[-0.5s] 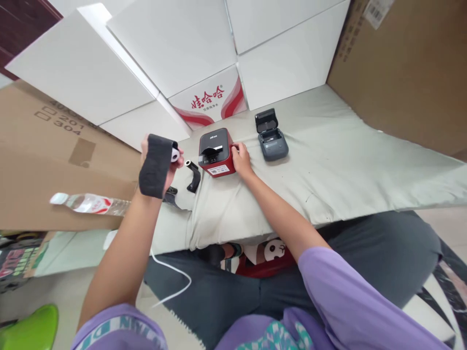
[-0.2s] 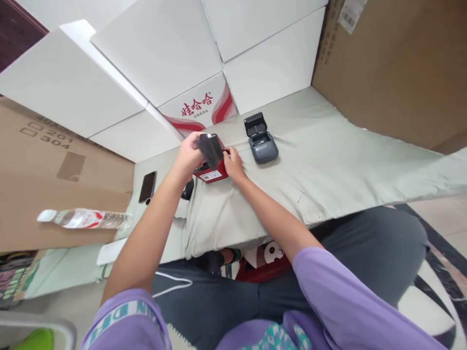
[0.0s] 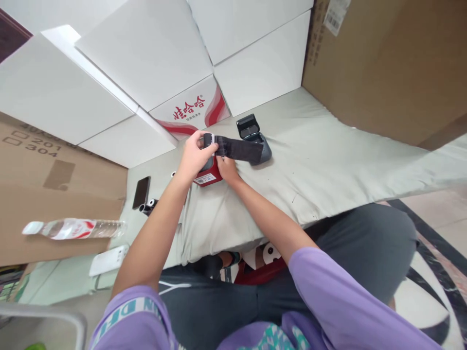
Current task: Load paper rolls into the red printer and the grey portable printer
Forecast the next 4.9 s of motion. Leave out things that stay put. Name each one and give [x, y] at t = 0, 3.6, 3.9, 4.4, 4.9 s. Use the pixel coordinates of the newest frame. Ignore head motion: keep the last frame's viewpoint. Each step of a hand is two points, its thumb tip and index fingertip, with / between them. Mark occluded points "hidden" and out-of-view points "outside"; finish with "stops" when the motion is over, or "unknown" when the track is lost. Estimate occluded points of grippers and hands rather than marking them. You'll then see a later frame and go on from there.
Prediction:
red printer: [208, 170] [208, 170] [208, 170] [208, 170] [196, 161]
left hand: [218, 146]/[213, 138] [254, 144]/[248, 132] [237, 149]/[234, 137] [185, 170]/[181, 166] [188, 158]/[192, 156]

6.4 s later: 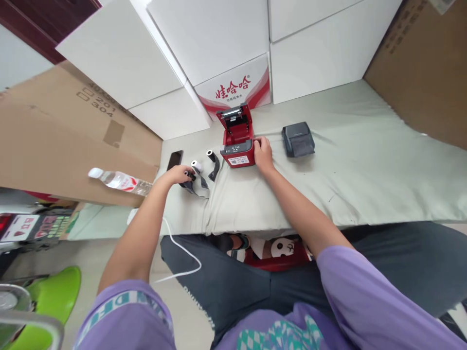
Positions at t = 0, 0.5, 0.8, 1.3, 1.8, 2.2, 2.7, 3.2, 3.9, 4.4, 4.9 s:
black printed paper roll with white end: [189, 175] [186, 116] [229, 119] [240, 133] [237, 135] [239, 134] [238, 136] hidden hidden hidden hidden
left hand: [189, 180]/[192, 172] [182, 115]/[191, 115] [225, 124]/[226, 117] [233, 137]/[240, 133] [234, 141]/[242, 132] [235, 141]/[240, 139] [240, 142]/[243, 142] [233, 115]/[235, 127] [251, 119]/[239, 137] [212, 146]/[212, 140] [271, 145]/[273, 131]
right hand: [255, 141]/[253, 143] [256, 141]/[254, 143] [255, 141]/[253, 143] [255, 141]/[253, 142] [255, 141]/[253, 142] [256, 141]/[253, 142] [255, 141]/[252, 143] [255, 141]/[253, 143] [255, 142]/[253, 143] [256, 142]/[254, 143] [293, 118]/[297, 112]

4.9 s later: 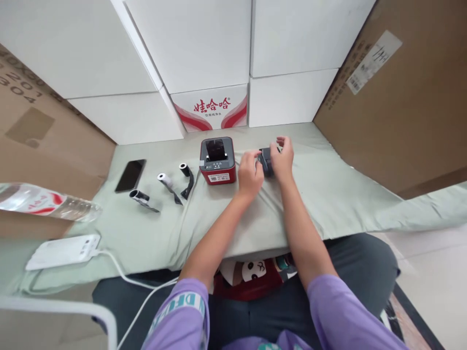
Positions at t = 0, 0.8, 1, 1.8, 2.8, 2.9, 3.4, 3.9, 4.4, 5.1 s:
white paper roll with long black tail: hidden hidden hidden hidden [273, 155] [273, 154] [263, 140] [144, 173] [150, 181] [157, 189]
thin dark paper roll: [139, 196] [139, 196] [139, 196] [139, 196] [139, 196] [139, 196] [139, 196] [139, 196] [139, 196] [137, 171]
left hand: [251, 165]/[253, 152] [253, 172]/[252, 162] [253, 172]/[253, 162] [254, 175]/[255, 162] [257, 175]/[255, 163] [257, 175]/[255, 163] stops
right hand: [270, 144]/[273, 139] [275, 151]/[272, 145] [275, 154]/[273, 145] [278, 161]/[276, 148] [268, 160]/[269, 156] [269, 161]/[269, 156] [260, 148]/[265, 141] [137, 181]/[129, 178] [135, 190]/[138, 182] [134, 180]/[147, 168]

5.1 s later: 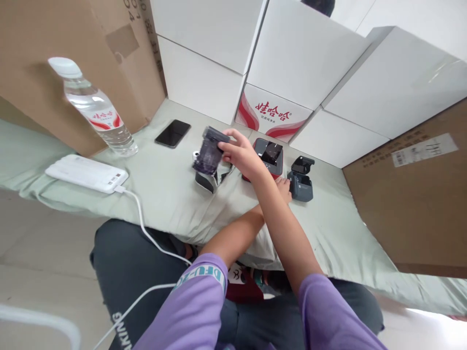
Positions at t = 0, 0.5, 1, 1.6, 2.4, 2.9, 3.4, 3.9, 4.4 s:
thin dark paper roll: [216, 136] [321, 177] [302, 175] hidden hidden hidden hidden hidden hidden
left hand: [287, 191]/[289, 182] [288, 191]/[289, 181] [288, 191]/[290, 182] [289, 190]/[289, 181] [288, 191]/[289, 181] [287, 191]/[289, 180] [287, 193]/[290, 181] [288, 193]/[292, 180] [252, 154]/[247, 134]
right hand: [217, 144]/[223, 138] [317, 181]/[318, 172] [306, 177]/[298, 172] [308, 170]/[307, 169] [305, 173]/[305, 183] [300, 173]/[306, 189] [305, 173]/[302, 182] [324, 181]/[311, 180] [321, 183]/[309, 182]

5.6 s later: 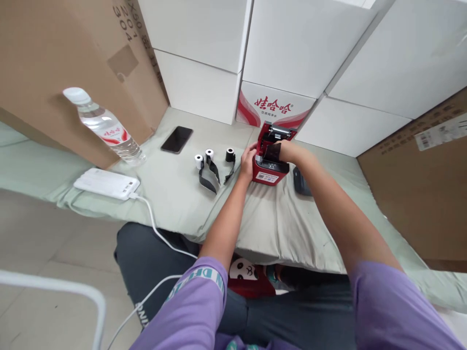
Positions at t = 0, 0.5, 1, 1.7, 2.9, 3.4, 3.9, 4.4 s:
white paper roll with long black tail: [199, 161] [199, 161] [201, 161] [203, 161] [255, 138] [260, 141] [263, 140] [260, 142]
black printed paper roll with white end: [273, 150] [273, 134] [170, 161] [182, 170] stops
right hand: [271, 157]/[270, 158] [267, 139]/[269, 138] [176, 168]/[177, 166] [207, 153]/[208, 157] [257, 123]/[256, 128] [265, 125]/[262, 131] [272, 128]/[265, 130] [276, 126]/[272, 132]

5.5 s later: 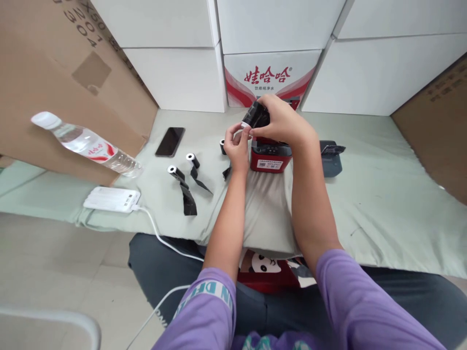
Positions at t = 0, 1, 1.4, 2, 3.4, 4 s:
white paper roll with long black tail: [250, 119] [254, 125] [239, 125] [239, 122] [255, 115] [271, 123]
left hand: [247, 123]/[242, 122] [243, 122]/[242, 114] [224, 124]/[239, 115] [229, 117]/[235, 109] [254, 121]/[248, 112] [246, 125]/[252, 126]
right hand: [251, 133]/[254, 112] [247, 135]/[250, 121] [277, 103]/[276, 103] [244, 106]/[251, 119] [254, 126]/[254, 111] [270, 138]/[263, 119]

